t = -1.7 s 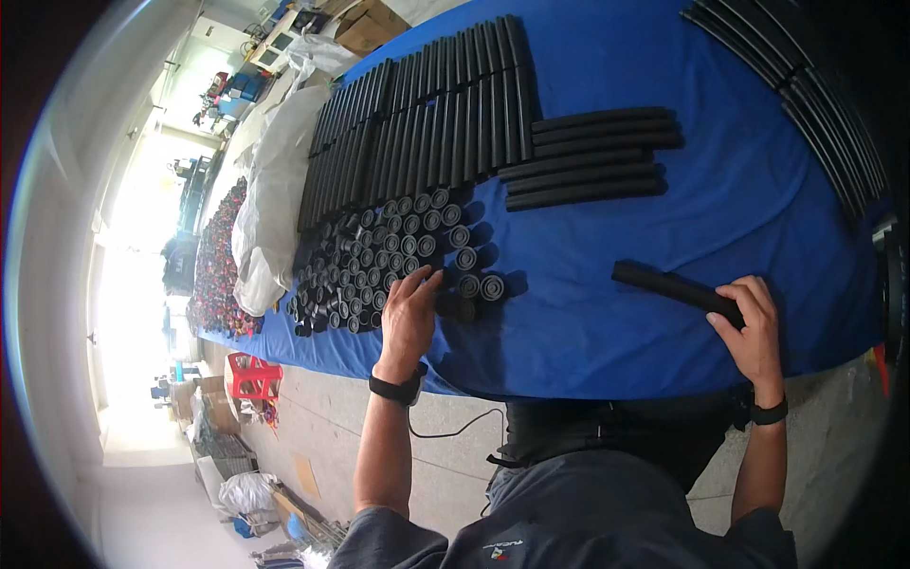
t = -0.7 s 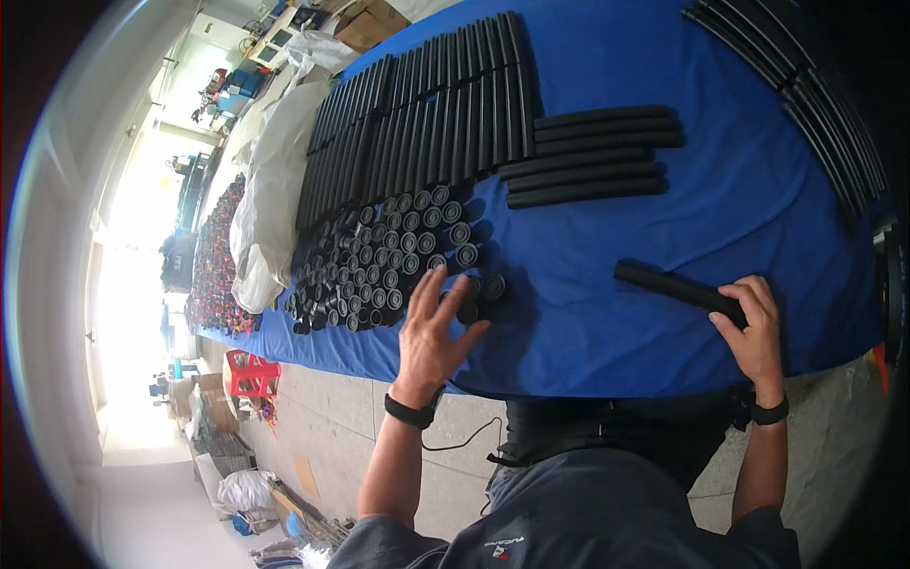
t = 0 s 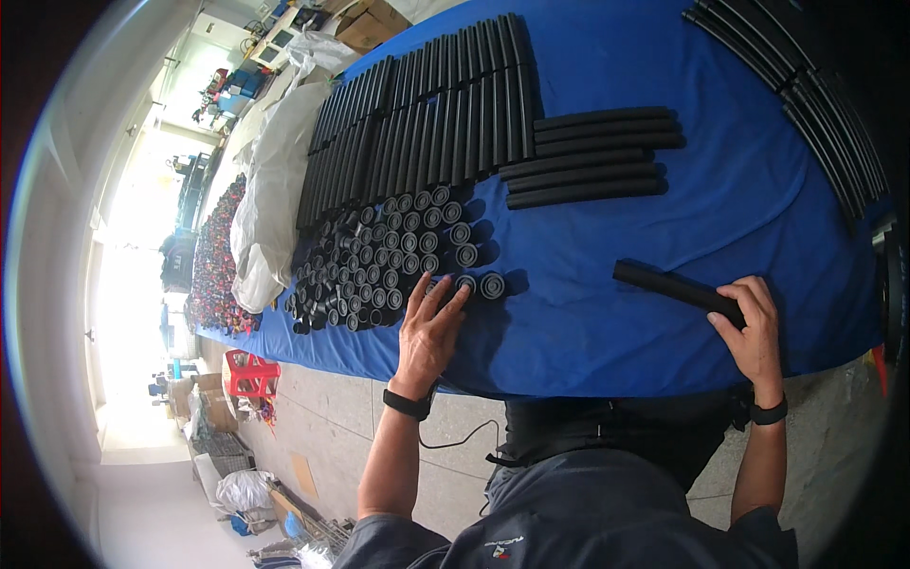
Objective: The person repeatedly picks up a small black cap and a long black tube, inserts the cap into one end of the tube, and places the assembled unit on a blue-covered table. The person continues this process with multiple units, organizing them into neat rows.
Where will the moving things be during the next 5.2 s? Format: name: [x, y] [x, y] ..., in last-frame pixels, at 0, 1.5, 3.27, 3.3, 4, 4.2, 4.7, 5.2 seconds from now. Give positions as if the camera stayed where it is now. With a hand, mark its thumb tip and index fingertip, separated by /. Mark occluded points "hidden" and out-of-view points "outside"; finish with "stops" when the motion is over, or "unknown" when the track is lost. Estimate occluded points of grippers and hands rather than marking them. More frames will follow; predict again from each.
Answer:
long black tube: [681, 290] [676, 280] [776, 279] [767, 286] [726, 297] [725, 302] [722, 298] [734, 301]
small black cap: [492, 286] [592, 222] [671, 297] [671, 301] [652, 303] [651, 303] [652, 301] [669, 232]
left hand: [459, 316]/[467, 285] [568, 198]/[606, 198] [698, 286]/[720, 272] [700, 290]/[724, 266] [677, 293]/[719, 266] [678, 295]/[718, 267] [681, 291]/[719, 265] [644, 190]/[676, 207]
right hand: [716, 314]/[725, 295] [707, 303]/[716, 277] [802, 286]/[790, 273] [801, 290]/[785, 279] [724, 317]/[747, 288] [728, 328]/[743, 307] [733, 324]/[736, 302] [735, 318]/[723, 314]

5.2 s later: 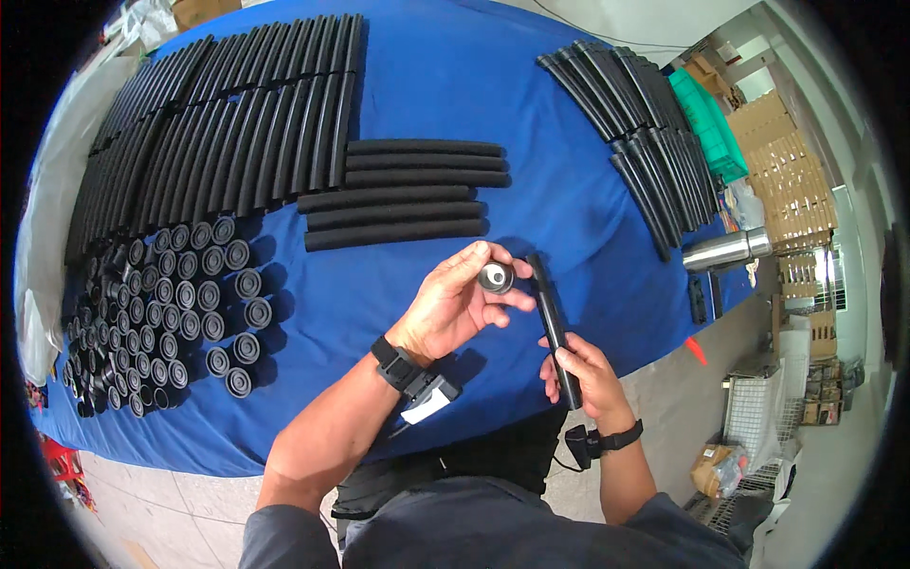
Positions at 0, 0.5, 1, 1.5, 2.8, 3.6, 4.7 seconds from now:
long black tube: [556, 333] [554, 337] [554, 334] [509, 356] [482, 338] [483, 350] [508, 353]
small black cap: [495, 277] [495, 288] [501, 297] [474, 273] [446, 263] [447, 276] [476, 281]
left hand: [476, 236]/[510, 255] [479, 249]/[522, 265] [492, 268]/[524, 274] [464, 233]/[490, 256] [429, 229]/[460, 260] [421, 224]/[454, 273] [510, 270]/[495, 298]
right hand: [561, 349]/[544, 345] [553, 352]/[541, 345] [555, 349]/[543, 343] [532, 384]/[501, 370] [496, 382]/[501, 350] [504, 398]/[493, 381] [528, 399]/[512, 391]

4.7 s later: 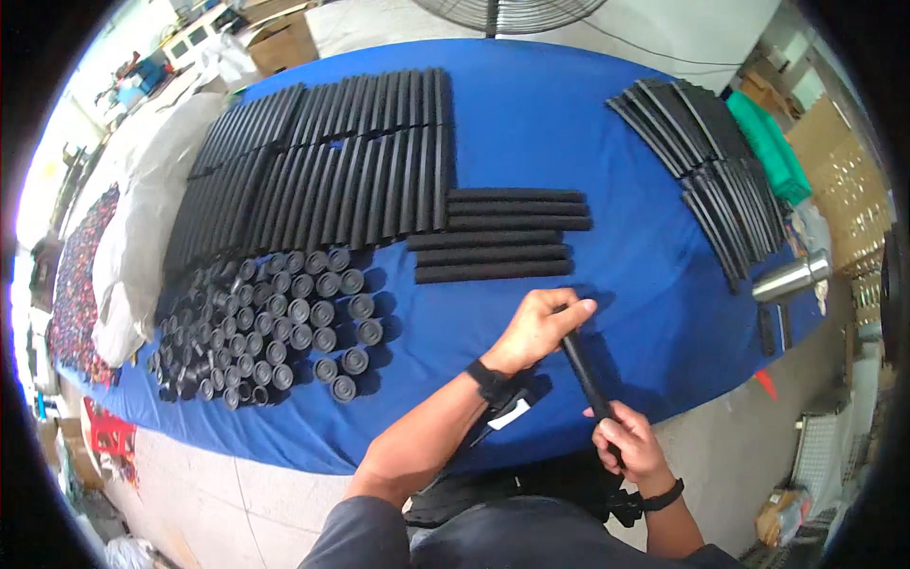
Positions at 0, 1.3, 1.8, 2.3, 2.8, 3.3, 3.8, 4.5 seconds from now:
long black tube: [587, 378] [604, 365] stops
small black cap: [562, 313] [570, 302] [558, 302] [552, 303] [554, 299] [554, 298] [549, 300] [541, 303]
left hand: [590, 303]/[578, 329] [594, 289]/[584, 318] [586, 290]/[579, 317] [578, 292]/[571, 316] [581, 290]/[572, 311] [581, 285]/[573, 307] [574, 288]/[567, 309] [562, 285]/[558, 306]
right hand: [602, 422]/[588, 415] [622, 406]/[626, 389] [631, 407]/[613, 416] [601, 415]/[621, 397] [628, 409]/[620, 413] [618, 409]/[626, 400] [633, 401]/[628, 404] [618, 416]/[625, 405]

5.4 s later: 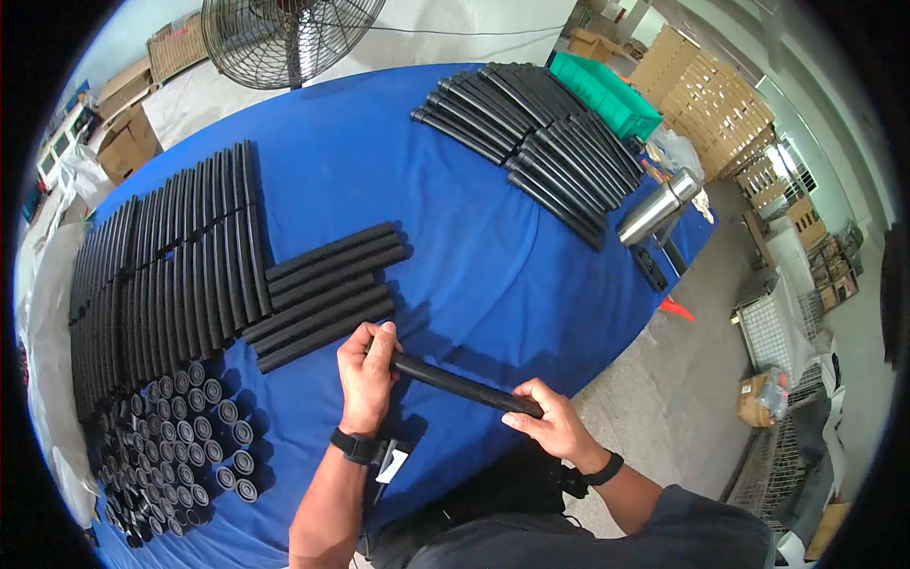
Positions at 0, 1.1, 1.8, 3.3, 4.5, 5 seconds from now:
long black tube: [461, 385] [463, 389] [458, 389] [448, 393] [435, 401] [435, 401]
left hand: [387, 322]/[393, 347] [383, 323]/[390, 350] [380, 324]/[390, 351] [392, 320]/[404, 346] [411, 319]/[415, 344] [411, 320]/[413, 345]
right hand: [504, 417]/[516, 398] [504, 417]/[504, 401] [503, 417]/[503, 398] [516, 411]/[519, 394] [522, 406]/[522, 401] [517, 412]/[522, 398]

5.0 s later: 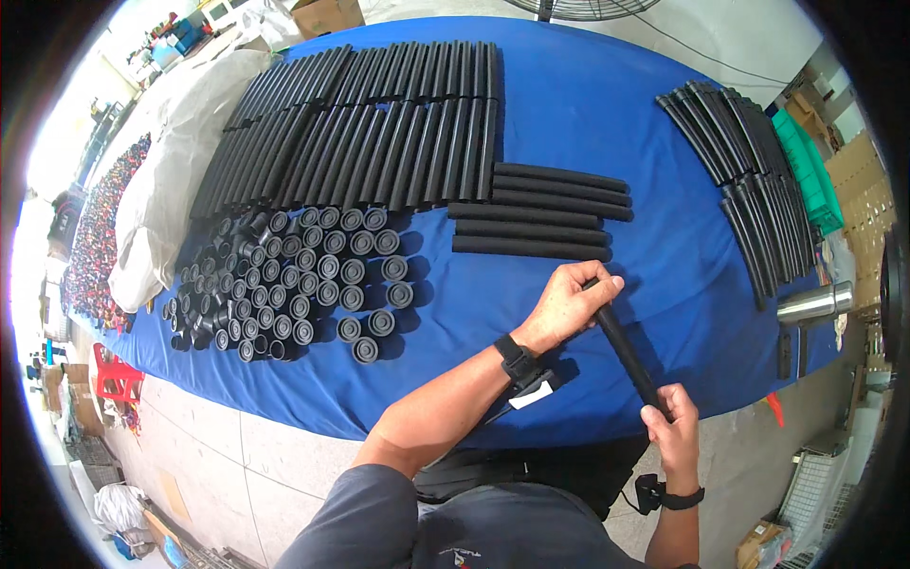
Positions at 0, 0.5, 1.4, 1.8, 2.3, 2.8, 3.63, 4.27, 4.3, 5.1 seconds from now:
long black tube: [627, 356] [629, 355] [633, 342] [769, 221] [764, 219] [759, 228] stops
small black cap: [591, 286] [594, 289] [575, 285] [750, 175] [746, 176] [737, 188] stops
long black tube: [532, 248] [532, 248] [532, 248] [532, 248] [532, 248] [532, 248] [529, 249] [548, 317] [555, 319] [605, 282]
left hand: [619, 276]/[607, 299] [621, 282]/[608, 301] [609, 282]/[610, 284] [617, 308]/[616, 290] [608, 301]/[607, 299] [602, 302]/[599, 308] [554, 300]/[546, 240] [538, 321]/[566, 305] [550, 322]/[579, 308] [380, 339]/[352, 309]
right hand: [644, 408]/[652, 399] [651, 403]/[654, 403] [650, 378]/[660, 356] [775, 255]/[783, 250] [771, 248]/[781, 244] [767, 232]/[769, 228] [660, 236]/[648, 245] [617, 299]/[588, 287] [605, 316]/[576, 300] [612, 302]/[602, 304]

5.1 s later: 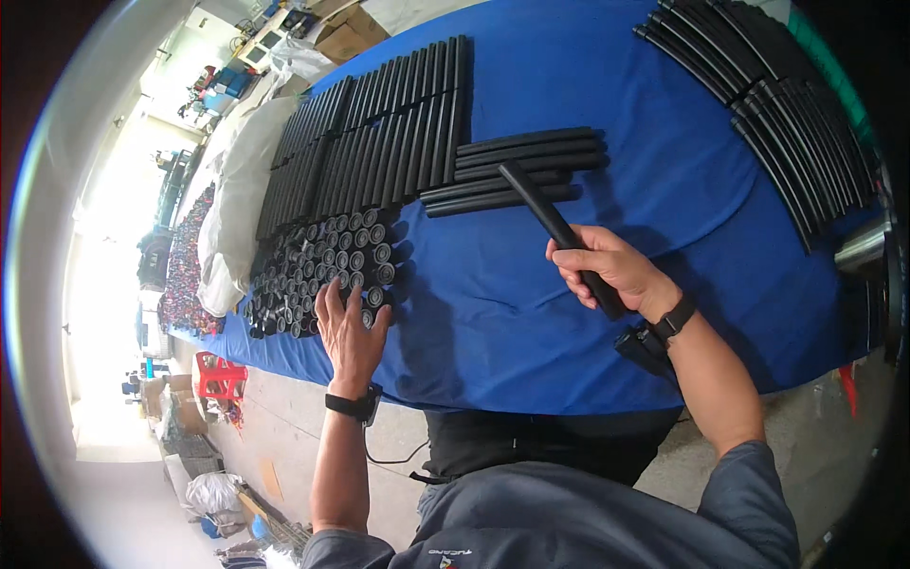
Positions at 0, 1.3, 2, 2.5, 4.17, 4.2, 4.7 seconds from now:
long black tube: [563, 236] [604, 305] [611, 329] [602, 338] [619, 321] [619, 321] [612, 319]
small black cap: [374, 296] [536, 286] [541, 303] [541, 310] [535, 323] stops
left hand: [383, 311]/[359, 289] [556, 304]/[599, 279] [547, 340]/[601, 316] [543, 349]/[600, 324] [560, 327]/[611, 302] stops
right hand: [556, 255]/[557, 259] [614, 338]/[634, 318] [627, 358]/[641, 324] [619, 375]/[627, 338] [643, 350]/[658, 316] [643, 353]/[657, 319] [632, 352]/[648, 322]

